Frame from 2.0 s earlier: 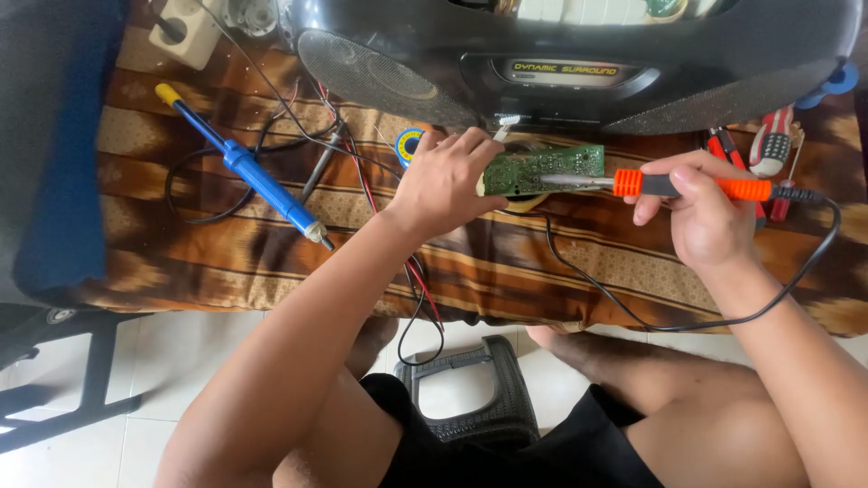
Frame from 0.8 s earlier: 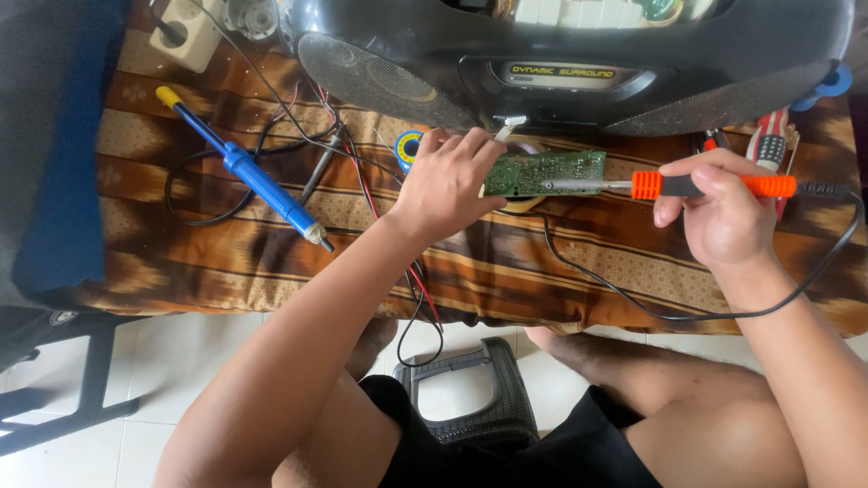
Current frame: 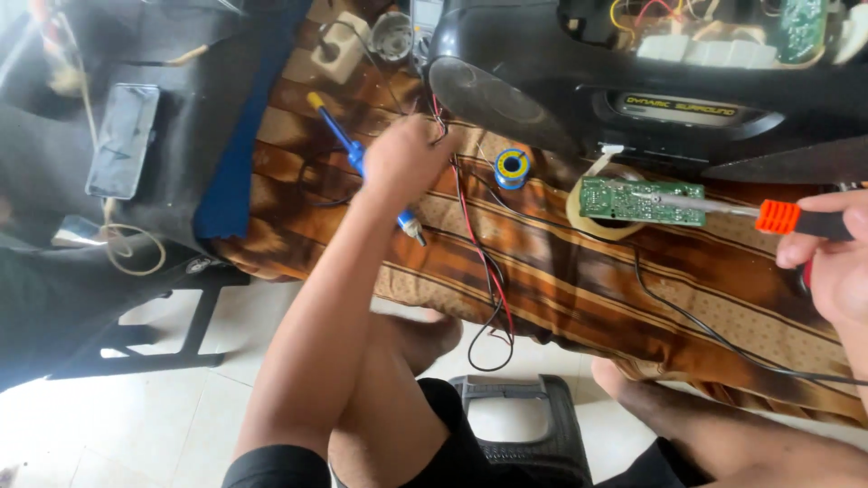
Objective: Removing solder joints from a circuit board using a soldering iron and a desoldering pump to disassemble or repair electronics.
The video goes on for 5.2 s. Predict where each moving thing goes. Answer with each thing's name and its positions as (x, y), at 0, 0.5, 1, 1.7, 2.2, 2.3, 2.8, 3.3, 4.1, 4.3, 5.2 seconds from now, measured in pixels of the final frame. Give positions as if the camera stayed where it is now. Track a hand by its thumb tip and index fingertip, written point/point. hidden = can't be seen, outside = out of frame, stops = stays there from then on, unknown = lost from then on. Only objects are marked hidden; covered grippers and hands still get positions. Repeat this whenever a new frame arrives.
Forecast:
orange soldering iron: (807, 221) (790, 227) (854, 190) (720, 197) (672, 215) (740, 213) (802, 200) (795, 210) (775, 216) (772, 216) (769, 218)
blue and yellow desoldering pump: (361, 163) (351, 153) (426, 155) (591, 284) (600, 280) (586, 262) (460, 56) (535, 80) (568, 91) (567, 92) (575, 94)
left hand: (462, 129)/(426, 146) (367, 154)/(357, 167) (497, 174)/(462, 176) (578, 287)/(574, 272) (593, 293)/(594, 274) (576, 281)/(565, 258) (511, 19)/(489, 36) (527, 61)/(550, 44) (589, 83)/(586, 64) (590, 85)/(586, 65) (599, 86)/(592, 65)
right hand: (852, 211)/(803, 204) (838, 224)/(787, 211) outside (756, 238)/(719, 191) (703, 269)/(665, 211) (773, 258)/(738, 207) (834, 193)/(804, 192) (825, 208)/(792, 203) (802, 210)/(772, 209) (797, 211)/(767, 209) (795, 210)/(764, 211)

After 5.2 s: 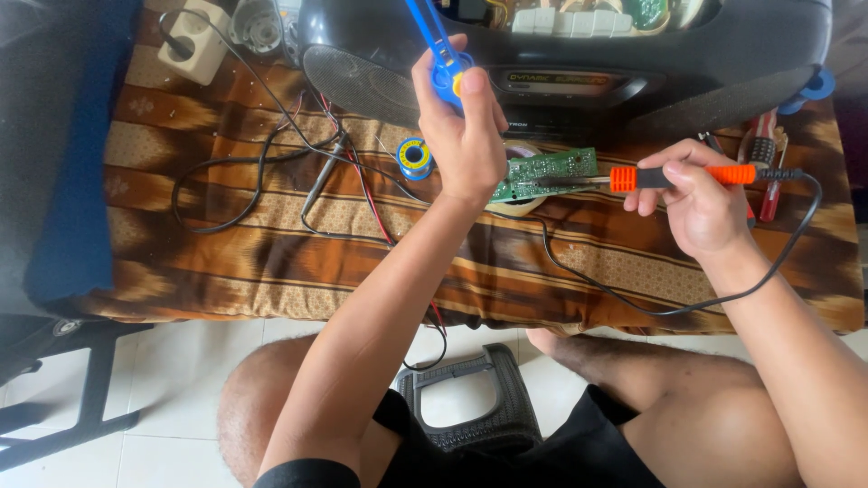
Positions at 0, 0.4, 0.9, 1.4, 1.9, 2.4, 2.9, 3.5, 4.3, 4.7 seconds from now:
orange soldering iron: (648, 178) (647, 177) (648, 176) (648, 176) (648, 177) (647, 178) (649, 177) (675, 181) (685, 172) (670, 180)
blue and yellow desoldering pump: (452, 77) (455, 76) (454, 75) (452, 75) (448, 70) (471, 84) (461, 76) (298, 115) (223, 167) (207, 174)
left hand: (472, 68)/(463, 44) (477, 69)/(466, 43) (473, 68)/(464, 42) (474, 69)/(464, 44) (460, 61)/(465, 40) (472, 89)/(475, 55) (462, 71)/(470, 56) (286, 98)/(310, 106) (249, 145)/(240, 177) (225, 194)/(200, 182)
right hand: (668, 168)/(643, 172) (667, 168)/(644, 172) (668, 167)/(644, 170) (668, 168)/(644, 172) (667, 167)/(643, 172) (664, 168)/(642, 172) (668, 167)/(644, 171) (698, 173)/(670, 176) (714, 165)/(681, 159) (699, 172)/(667, 167)

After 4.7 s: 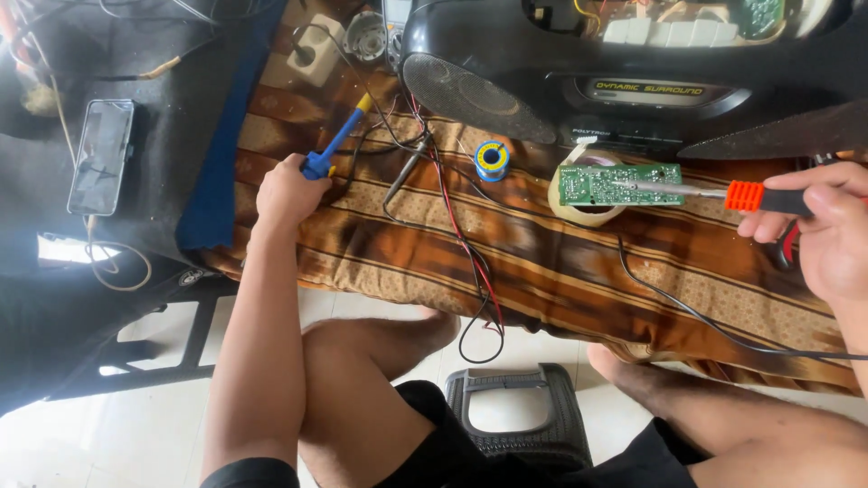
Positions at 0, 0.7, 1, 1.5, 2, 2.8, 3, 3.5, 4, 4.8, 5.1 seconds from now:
orange soldering iron: (774, 199) (775, 198) (759, 196) (758, 197) (758, 198) (755, 199) (756, 201) (755, 200) (754, 200) (752, 201) (751, 207)
left hand: (330, 180)/(311, 169) (591, 215)/(591, 153) (582, 214)/(583, 163) stops
right hand: (811, 193)/(772, 186) (803, 194)/(768, 189) (785, 192)/(750, 186) (785, 191)/(750, 188) (783, 192)/(750, 190) (780, 192)/(745, 191) (782, 193)/(746, 192) (778, 195)/(747, 194) (777, 188)/(746, 190) (774, 189)/(745, 189) (772, 196)/(742, 197)

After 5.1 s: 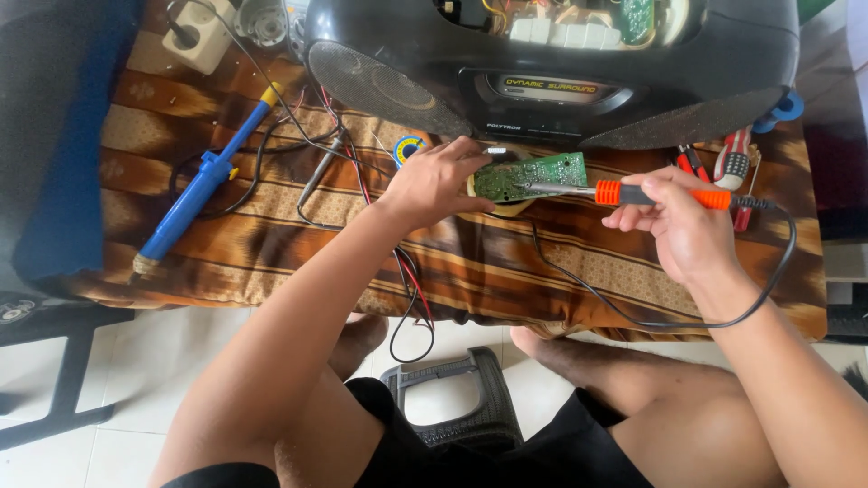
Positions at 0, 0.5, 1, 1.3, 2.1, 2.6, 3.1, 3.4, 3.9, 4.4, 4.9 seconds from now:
orange soldering iron: (633, 194) (606, 254) (629, 226) (628, 219) (632, 206) (628, 212) (608, 249) (618, 237) (615, 234) (607, 250) (602, 256)
right hand: (648, 183)/(626, 186) (597, 264)/(588, 247) (642, 221)/(622, 211) (642, 214)/(621, 208) (648, 203)/(628, 199) (641, 210)/(621, 203) (607, 253)/(593, 239) (628, 237)/(612, 223) (623, 235)/(610, 222) (608, 251)/(595, 239) (596, 265)/(588, 250)

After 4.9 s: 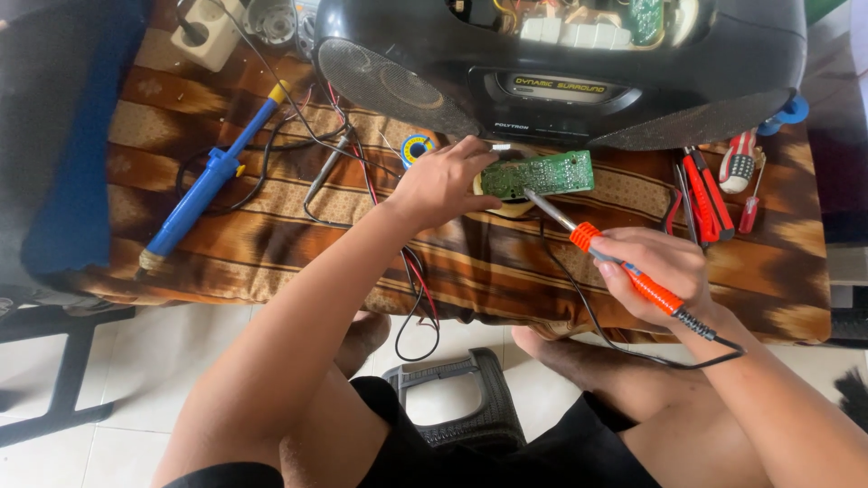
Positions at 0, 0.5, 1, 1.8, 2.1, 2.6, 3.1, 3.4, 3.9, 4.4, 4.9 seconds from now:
orange soldering iron: (609, 253) (608, 250) (609, 249) (606, 250) (608, 255) (609, 253) (616, 250) (613, 248) (589, 278) (598, 271) (595, 269)
right hand: (602, 262)/(594, 248) (604, 258)/(595, 244) (604, 257)/(595, 242) (600, 259)/(592, 244) (600, 265)/(591, 250) (604, 262)/(598, 247) (613, 259)/(601, 243) (610, 255)/(599, 241) (579, 288)/(565, 275) (587, 290)/(575, 268) (582, 284)/(572, 262)

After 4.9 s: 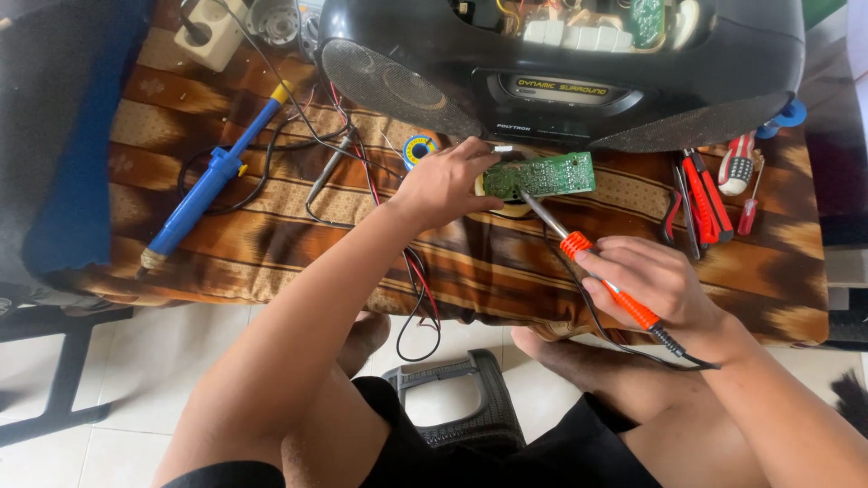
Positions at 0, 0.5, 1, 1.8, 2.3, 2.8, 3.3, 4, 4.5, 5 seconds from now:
orange soldering iron: (597, 268) (603, 258) (612, 251) (617, 250) (616, 250) (626, 207) (639, 196) outside outside outside
left hand: (504, 207)/(497, 158) (504, 206)/(496, 159) (500, 206)/(496, 156) (500, 205)/(497, 156) (500, 206)/(497, 157) (501, 206)/(496, 155) (519, 213)/(511, 155) (37, 73)/(111, 91) outside outside
right hand: (584, 284)/(574, 262) (594, 271)/(580, 254) (610, 257)/(599, 245) (616, 254)/(604, 241) (617, 254)/(604, 242) (630, 193)/(611, 195) (637, 208)/(643, 177) (422, 305)/(444, 322) (355, 151)/(335, 151) (181, 410)/(134, 382)

